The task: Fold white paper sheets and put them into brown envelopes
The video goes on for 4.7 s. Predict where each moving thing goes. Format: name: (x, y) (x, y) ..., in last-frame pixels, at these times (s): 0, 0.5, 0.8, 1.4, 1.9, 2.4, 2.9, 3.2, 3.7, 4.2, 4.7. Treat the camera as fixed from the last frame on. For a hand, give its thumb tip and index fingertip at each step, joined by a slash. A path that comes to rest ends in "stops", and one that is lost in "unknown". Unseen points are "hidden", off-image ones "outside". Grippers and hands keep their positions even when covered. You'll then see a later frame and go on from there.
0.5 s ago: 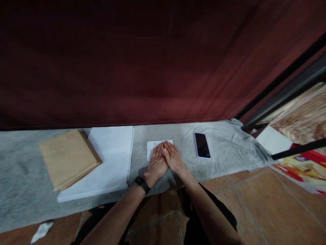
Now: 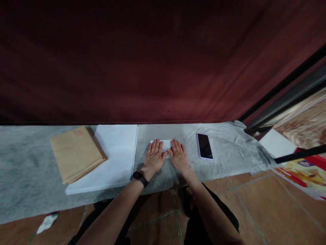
left hand: (165, 153)/(161, 143) (165, 154)/(159, 143) (163, 154)/(160, 144) (163, 152)/(161, 142) (159, 150)/(153, 141) (167, 158)/(168, 148) (167, 162)/(171, 151) (170, 156)/(174, 149) (174, 149)/(175, 142) (168, 156)/(169, 146) (159, 155)/(155, 145)
right hand: (169, 150)/(172, 142) (171, 151)/(173, 143) (165, 154)/(165, 146) (167, 150)/(169, 142) (171, 150)/(176, 141) (170, 151)/(171, 143) (169, 162)/(170, 152) (171, 168)/(171, 156) (176, 158)/(172, 158) (170, 156)/(171, 147) (173, 151)/(173, 143)

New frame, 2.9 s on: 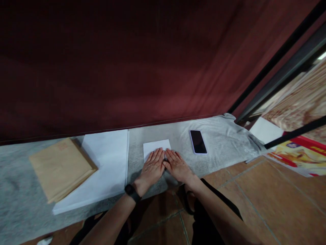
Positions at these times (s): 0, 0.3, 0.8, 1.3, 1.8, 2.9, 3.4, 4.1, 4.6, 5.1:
left hand: (162, 163)/(165, 152) (164, 157)/(168, 149) (167, 150)/(168, 142) (163, 157)/(163, 147) (153, 158)/(148, 148) (165, 172)/(162, 159) (163, 170)/(162, 157) (161, 159)/(164, 150) (166, 153)/(168, 145) (163, 148)/(162, 140)
right hand: (164, 163)/(165, 153) (166, 169)/(166, 157) (171, 158)/(166, 158) (165, 156)/(165, 147) (167, 151)/(167, 143) (161, 157)/(161, 147) (162, 164)/(163, 151) (164, 167)/(163, 155) (159, 170)/(162, 159) (162, 168)/(165, 155)

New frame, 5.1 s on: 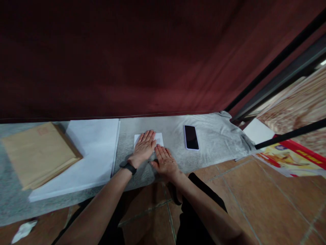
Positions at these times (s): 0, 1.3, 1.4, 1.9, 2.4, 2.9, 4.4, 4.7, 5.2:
left hand: (154, 142)/(154, 133) (152, 156)/(151, 144) (150, 155)/(148, 143) (144, 152)/(138, 141) (150, 155)/(149, 143) (145, 152)/(143, 141) (157, 148)/(160, 142) (158, 145)/(161, 139) (150, 142)/(150, 134)
right hand: (151, 162)/(156, 149) (154, 149)/(154, 140) (155, 147)/(156, 138) (158, 144)/(161, 135) (152, 148)/(152, 139) (159, 146)/(160, 137) (145, 163)/(146, 151) (139, 169)/(141, 155) (153, 155)/(155, 144)

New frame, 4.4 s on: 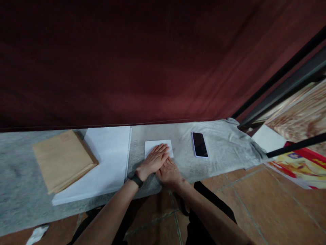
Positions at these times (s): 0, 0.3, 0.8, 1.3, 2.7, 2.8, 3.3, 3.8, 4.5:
folded white paper sheet: (159, 150) (158, 150) (158, 149) (158, 150) (163, 144) (162, 145) (160, 149) stops
left hand: (167, 155)/(170, 149) (167, 152)/(170, 146) (160, 148)/(159, 140) (148, 147)/(145, 141) (155, 149)/(152, 139) (152, 149)/(148, 137) (147, 151)/(146, 138) (147, 152)/(149, 141) (160, 156)/(156, 145)
right hand: (155, 169)/(156, 158) (150, 176)/(152, 162) (163, 162)/(164, 150) (164, 158)/(166, 147) (173, 144)/(173, 142) (174, 145)/(174, 142) (175, 153)/(174, 144) (162, 157)/(163, 147) (168, 152)/(168, 144)

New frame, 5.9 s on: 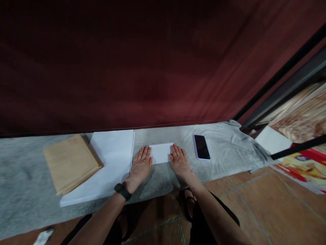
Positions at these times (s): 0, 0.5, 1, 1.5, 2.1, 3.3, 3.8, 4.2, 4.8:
brown envelope: (72, 163) (72, 163) (72, 163) (72, 163) (72, 163) (72, 161) (69, 158) (125, 157) (133, 154)
left hand: (149, 159)/(150, 149) (162, 169)/(164, 158) (160, 162)/(160, 152) (159, 158)/(156, 147) (153, 157)/(151, 148) (82, 182)/(85, 182) (85, 172)/(87, 168) (145, 168)/(149, 166) (148, 172)/(150, 151)
right hand: (171, 156)/(172, 147) (163, 160)/(162, 151) (164, 160)/(164, 151) (173, 155)/(174, 147) (168, 158)/(168, 147) (160, 161)/(161, 152) (161, 161)/(161, 151) (150, 157)/(145, 160) (155, 155)/(152, 154)

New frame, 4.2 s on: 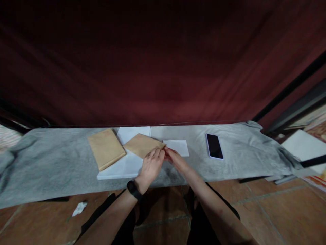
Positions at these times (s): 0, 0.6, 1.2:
brown envelope: (144, 147) (150, 146) (151, 152)
left hand: (160, 158)/(163, 157) (162, 163)/(164, 144) (159, 164)/(162, 142)
right hand: (164, 149)/(160, 151) (168, 149)/(166, 147) (169, 150)/(168, 150)

